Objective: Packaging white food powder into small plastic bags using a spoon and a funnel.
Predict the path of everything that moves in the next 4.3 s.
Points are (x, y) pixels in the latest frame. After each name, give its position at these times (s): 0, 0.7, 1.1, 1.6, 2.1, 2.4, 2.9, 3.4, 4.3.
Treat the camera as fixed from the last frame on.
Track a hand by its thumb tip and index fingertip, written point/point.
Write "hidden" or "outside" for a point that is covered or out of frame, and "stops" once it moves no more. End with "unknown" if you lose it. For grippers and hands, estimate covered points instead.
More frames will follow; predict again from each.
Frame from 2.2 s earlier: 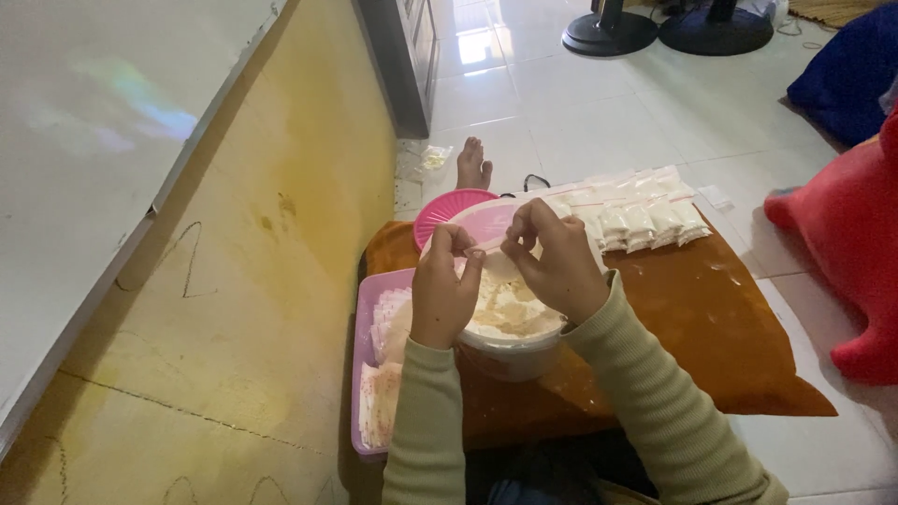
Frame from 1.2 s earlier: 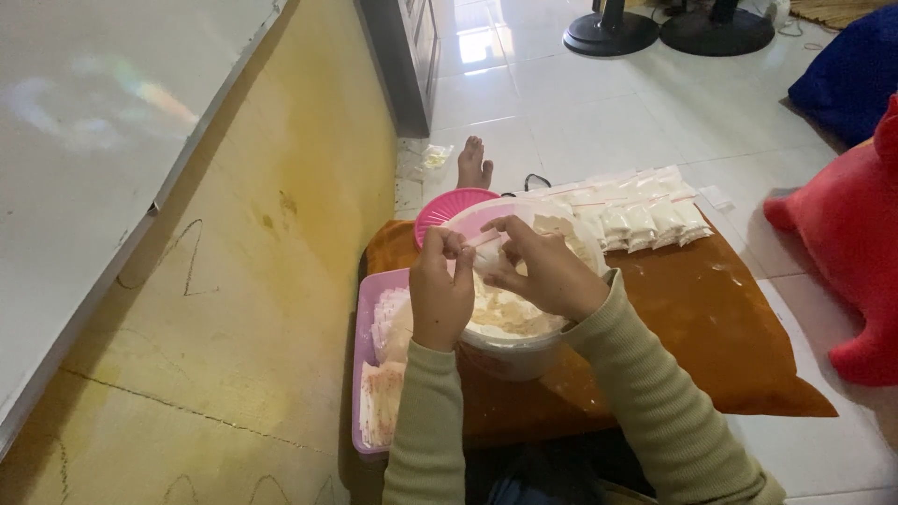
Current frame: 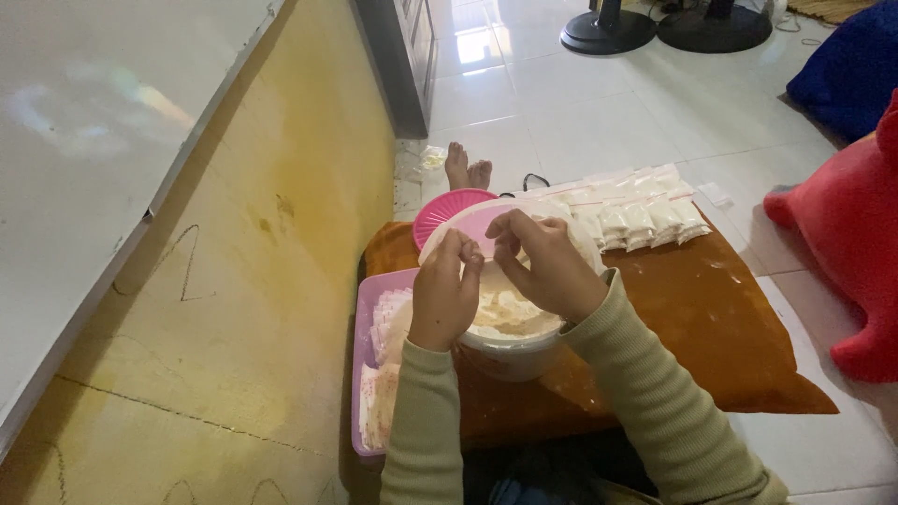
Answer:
small zip bag filled with white powder: (490, 269) (492, 271) (491, 272) (491, 272) (492, 271) (494, 270) (499, 265) (492, 271) (509, 268)
left hand: (475, 254)/(470, 260) (483, 260)/(478, 255) (482, 264)/(477, 259) (482, 264)/(477, 259) (483, 259)/(476, 259) (481, 260)/(474, 258) (480, 258)/(476, 257) (482, 262)/(477, 259) (505, 257)/(490, 255)
right hand: (500, 252)/(492, 236) (501, 256)/(498, 247) (499, 260)/(497, 247) (498, 260)/(496, 248) (499, 254)/(497, 246) (503, 248)/(501, 241) (514, 241)/(512, 234) (498, 263)/(497, 246) (518, 263)/(519, 244)

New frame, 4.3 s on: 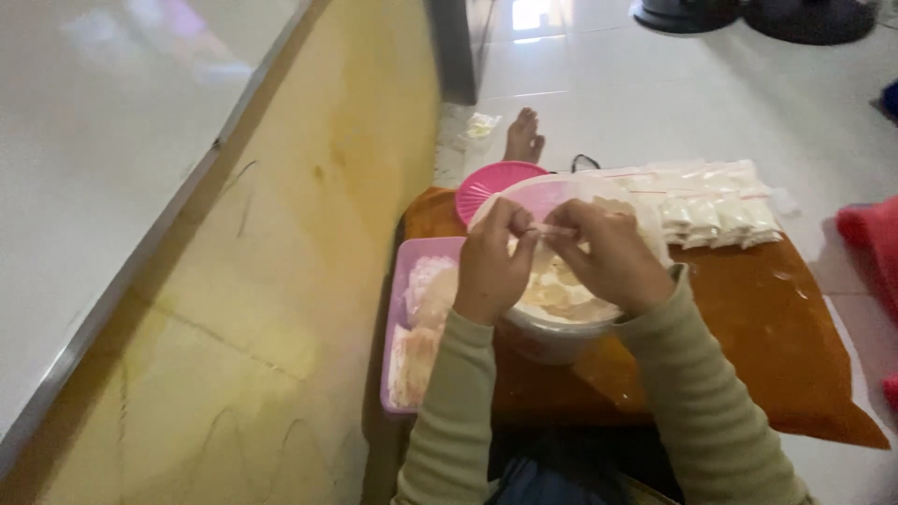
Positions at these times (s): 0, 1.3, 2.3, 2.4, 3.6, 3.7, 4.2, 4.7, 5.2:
small zip bag filled with white powder: (542, 247) (507, 214) (517, 271) (512, 268) hidden hidden hidden hidden hidden
left hand: (539, 235)/(524, 232) (410, 281)/(390, 288) (403, 395)/(382, 400) (401, 393)/(381, 400) (399, 329)/(391, 325) (402, 324)/(392, 316) (380, 315)/(362, 310) (363, 338)/(360, 328) (391, 333)/(385, 341)
right hand: (550, 242)/(553, 222) (502, 219)/(519, 174) (520, 267)/(519, 240) (520, 265)/(517, 240) (425, 316)/(423, 291) (427, 311)/(425, 289) (445, 304)/(453, 293) (497, 280)/(506, 271) (503, 279)/(512, 271)

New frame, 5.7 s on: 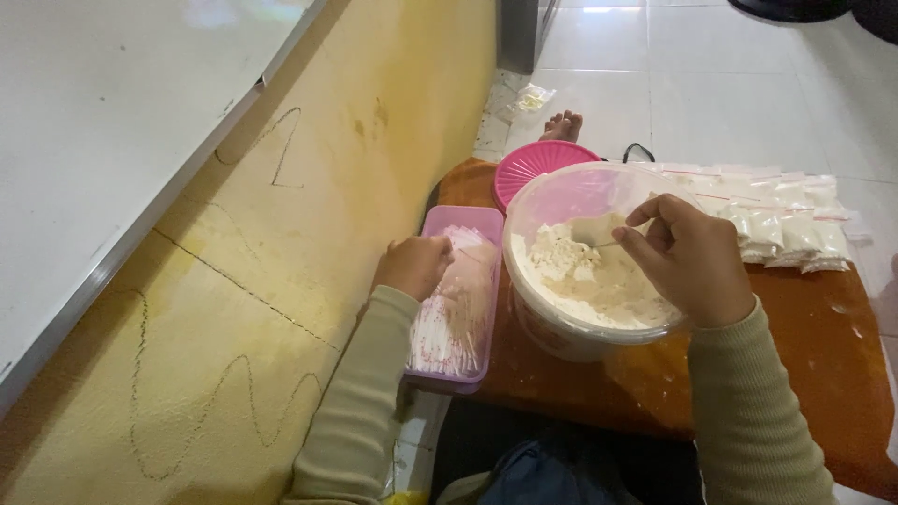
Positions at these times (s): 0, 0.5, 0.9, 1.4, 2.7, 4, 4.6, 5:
small clear zip bag with red seal line: (469, 254) (555, 230) (622, 219) (618, 233) (604, 241) (617, 221) (606, 239) (604, 240)
left hand: (449, 258)/(442, 258) (542, 207)/(541, 214) (605, 203)/(600, 208) (610, 206)/(604, 208) (605, 217)/(603, 223) (602, 216)/(601, 192) (629, 262)/(602, 219) (617, 269)/(602, 218)
right hand: (621, 235)/(636, 227) (631, 228)/(639, 207) (640, 219)/(651, 199) (645, 218)/(638, 221) (614, 243)/(620, 241) (655, 214)/(659, 229) (635, 236)/(618, 260) (622, 243)/(622, 255)

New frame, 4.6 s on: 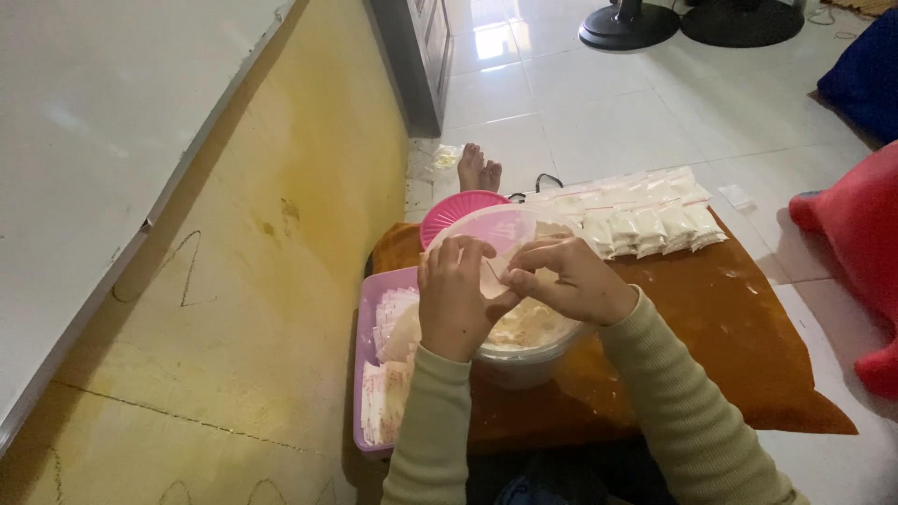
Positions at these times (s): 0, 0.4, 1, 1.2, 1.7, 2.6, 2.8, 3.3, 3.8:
left hand: (525, 289)/(492, 258) (518, 298)/(491, 257) (526, 298)/(494, 263) (526, 301)/(494, 265) (526, 297)/(494, 271) (520, 290)/(501, 276) (523, 295)/(498, 277) (521, 301)/(495, 276) (523, 292)/(495, 284)
right hand: (506, 271)/(506, 293) (501, 278)/(511, 286) (497, 306)/(505, 300) (502, 306)/(512, 302) (503, 318)/(508, 309) (503, 316)/(505, 292) (501, 329)/(500, 302) (500, 313)/(511, 296) (502, 316)/(512, 301)

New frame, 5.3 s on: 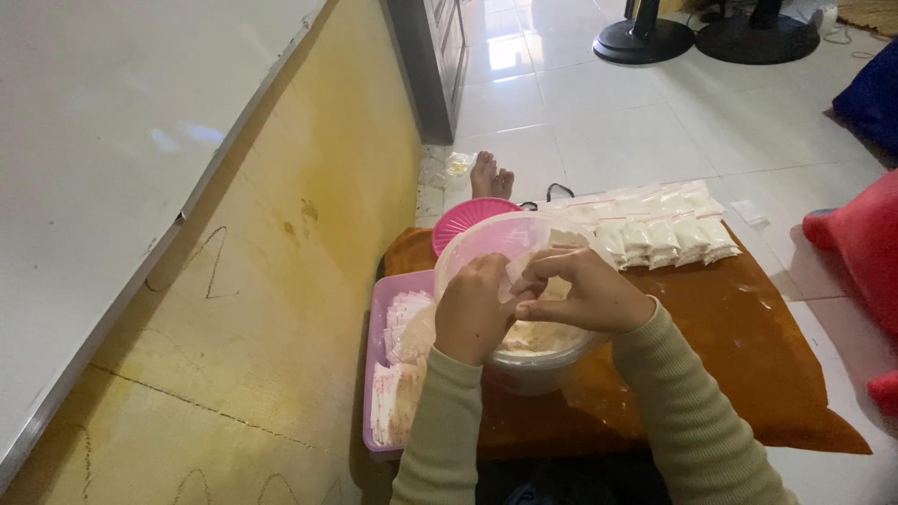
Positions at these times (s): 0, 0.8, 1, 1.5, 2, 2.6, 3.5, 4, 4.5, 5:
small clear zip bag with red seal line: (512, 283) (515, 283) (514, 283) (514, 284) (484, 263) (466, 264) stops
long metal spoon: hidden hidden hidden hidden (540, 269) (530, 267) (517, 264) (516, 262) (515, 258) (522, 250)
left hand: (533, 297)/(507, 270) (526, 301)/(510, 278) (526, 303)/(507, 279) (527, 296)/(508, 275) (512, 260)/(478, 262) (504, 252)/(475, 265) (503, 250)/(478, 265) (500, 255)/(477, 265) stops
right hand: (511, 313)/(521, 301) (516, 310)/(518, 296) (515, 311)/(521, 297) (516, 302)/(525, 289) (563, 220)/(537, 228) (521, 295)/(515, 294) (537, 241)/(540, 250) (535, 246)/(537, 246) (533, 248)/(536, 242) (555, 236)/(556, 228)

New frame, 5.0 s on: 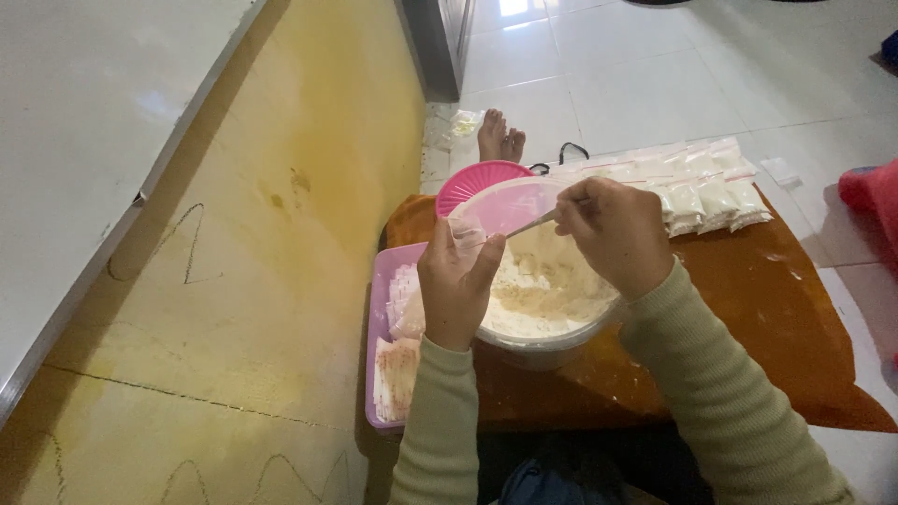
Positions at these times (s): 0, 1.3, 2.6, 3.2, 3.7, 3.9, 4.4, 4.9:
small clear zip bag with red seal line: (469, 244) (527, 261) (491, 241) (490, 241) (491, 241) (490, 241) (505, 243) (518, 252)
long metal spoon: (532, 224) (617, 215) (535, 231) (535, 233) (532, 231) (534, 228) (559, 212) (620, 208)
left hand: (504, 234)/(480, 236) (545, 274)/(509, 269) (524, 236)/(489, 244) (521, 238)/(489, 248) (520, 236)/(491, 247) (521, 236)/(491, 248) (530, 255)/(495, 248) (533, 267)/(502, 256)
right hand: (569, 209)/(570, 200) (687, 192)/(692, 181) (555, 214)/(553, 209) (552, 221)/(555, 217) (547, 220)/(550, 218) (550, 219)/(552, 215) (595, 199)/(598, 189) (679, 193)/(687, 183)

